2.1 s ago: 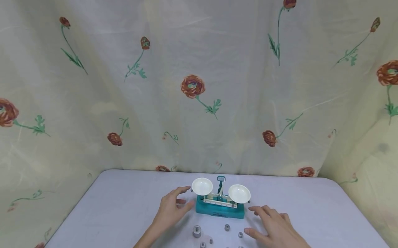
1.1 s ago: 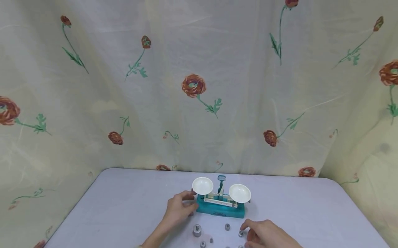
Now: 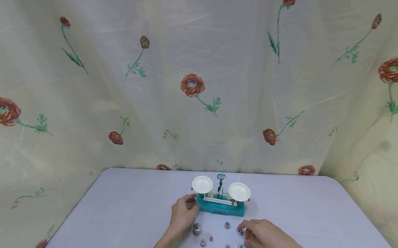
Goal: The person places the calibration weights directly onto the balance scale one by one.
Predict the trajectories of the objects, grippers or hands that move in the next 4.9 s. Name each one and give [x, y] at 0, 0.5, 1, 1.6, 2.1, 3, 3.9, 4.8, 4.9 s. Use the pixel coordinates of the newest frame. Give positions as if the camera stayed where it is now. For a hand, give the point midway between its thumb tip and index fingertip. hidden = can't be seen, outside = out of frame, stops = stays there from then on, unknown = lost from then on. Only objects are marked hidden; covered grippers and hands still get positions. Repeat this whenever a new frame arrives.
small silver calibration weight: [240, 232] [241, 233] [241, 234] [242, 234] [241, 233] [241, 220] [239, 206] [239, 191] [238, 191]
right hand: [241, 230] [241, 230] [240, 230] [241, 230] [240, 228] [241, 217] [238, 203] [239, 187] [238, 187]

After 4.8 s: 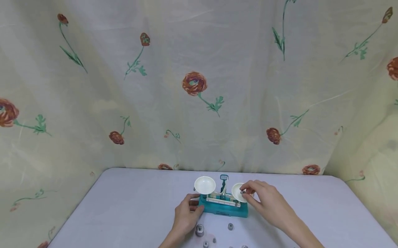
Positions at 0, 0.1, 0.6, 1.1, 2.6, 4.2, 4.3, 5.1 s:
right hand: [243, 188] [242, 187] [240, 185] [240, 186] [239, 188] [240, 190] [240, 192] [236, 207]

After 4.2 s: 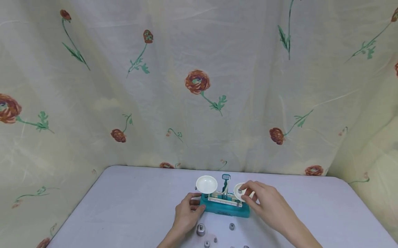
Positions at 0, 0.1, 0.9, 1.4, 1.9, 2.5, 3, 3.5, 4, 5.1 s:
right hand: [242, 190] [242, 192] [238, 207] [237, 217] [235, 223] stops

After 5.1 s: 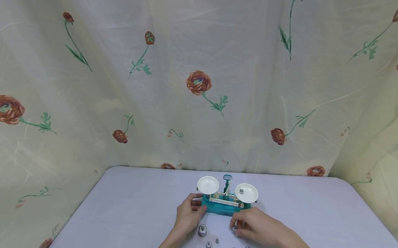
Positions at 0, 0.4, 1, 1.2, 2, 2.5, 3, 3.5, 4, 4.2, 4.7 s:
medium silver calibration weight: [234, 229] [237, 225] [239, 220] [240, 220] [240, 215] [241, 210] [242, 203] [244, 198] [244, 196] [244, 195] [245, 193]
right hand: [234, 225] [236, 222] [239, 219] [240, 217] [241, 212] [241, 206] [243, 200] [244, 194] [244, 193] [245, 191] [246, 190]

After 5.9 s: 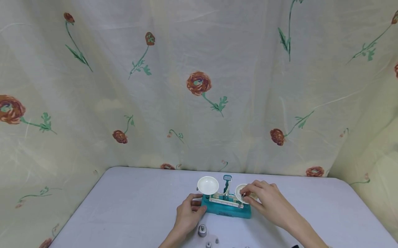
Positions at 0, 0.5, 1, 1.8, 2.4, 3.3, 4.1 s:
right hand: [244, 194] [244, 194] [245, 193] [239, 199] [235, 216] [231, 229] [228, 234]

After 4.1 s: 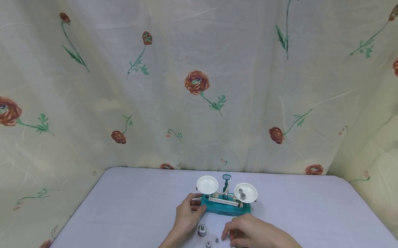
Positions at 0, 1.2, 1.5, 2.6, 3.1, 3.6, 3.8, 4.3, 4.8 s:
silver knobbed calibration weight: hidden hidden hidden [230, 245] [231, 235] [232, 228] [234, 227] [236, 221] [238, 215]
right hand: [228, 234] [231, 242] [230, 244] [229, 238] [231, 230] [233, 224] [234, 222] [236, 216] [238, 210]

